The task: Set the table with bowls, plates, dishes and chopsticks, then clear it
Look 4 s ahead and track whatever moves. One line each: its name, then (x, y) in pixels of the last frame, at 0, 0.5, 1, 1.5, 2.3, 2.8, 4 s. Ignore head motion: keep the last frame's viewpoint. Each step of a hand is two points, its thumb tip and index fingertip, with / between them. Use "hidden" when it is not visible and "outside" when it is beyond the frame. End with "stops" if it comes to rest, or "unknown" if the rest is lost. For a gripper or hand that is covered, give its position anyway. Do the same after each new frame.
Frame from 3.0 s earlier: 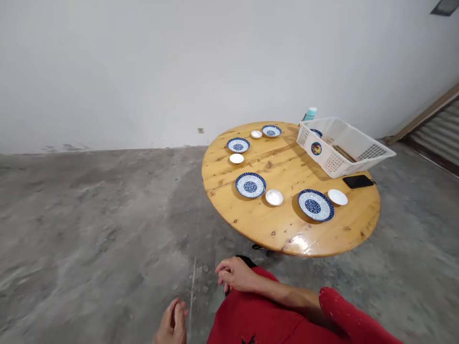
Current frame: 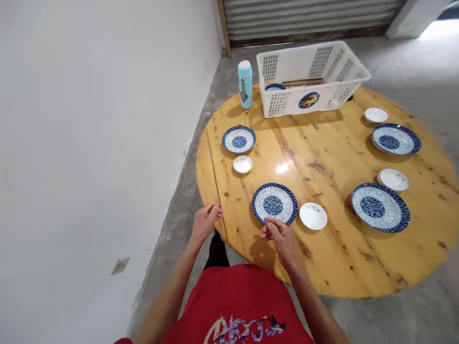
blue and white patterned plate: (239, 140) (239, 140) (238, 138) (267, 178) (275, 202) (275, 203) (341, 318)
blue and white patterned plate: (275, 204) (275, 204) (275, 204) (275, 204) (274, 204) (273, 205) (339, 321)
left hand: (219, 206)/(223, 208) (215, 141)/(216, 147) (222, 132)/(221, 141) (249, 168)/(241, 173) (261, 188)/(252, 191) (265, 192)/(258, 194) (336, 294)/(320, 290)
right hand: (268, 221)/(265, 221) (254, 151)/(254, 154) (251, 146)/(248, 147) (279, 199)/(274, 208) (286, 221)/(284, 228) (284, 225)/(280, 223) outside

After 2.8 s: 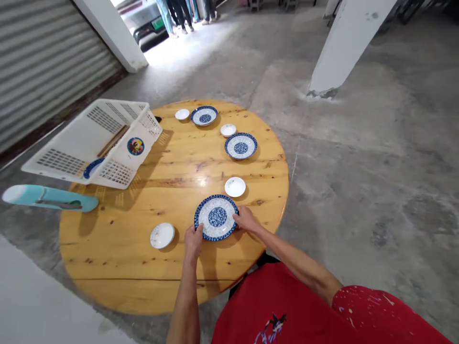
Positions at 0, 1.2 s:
blue and white patterned plate: (217, 217) (299, 201)
blue and white patterned plate: (217, 220) (301, 202)
left hand: (202, 224)/(202, 233) (284, 200)/(282, 209)
right hand: (237, 216)/(234, 219) (319, 203)/(319, 209)

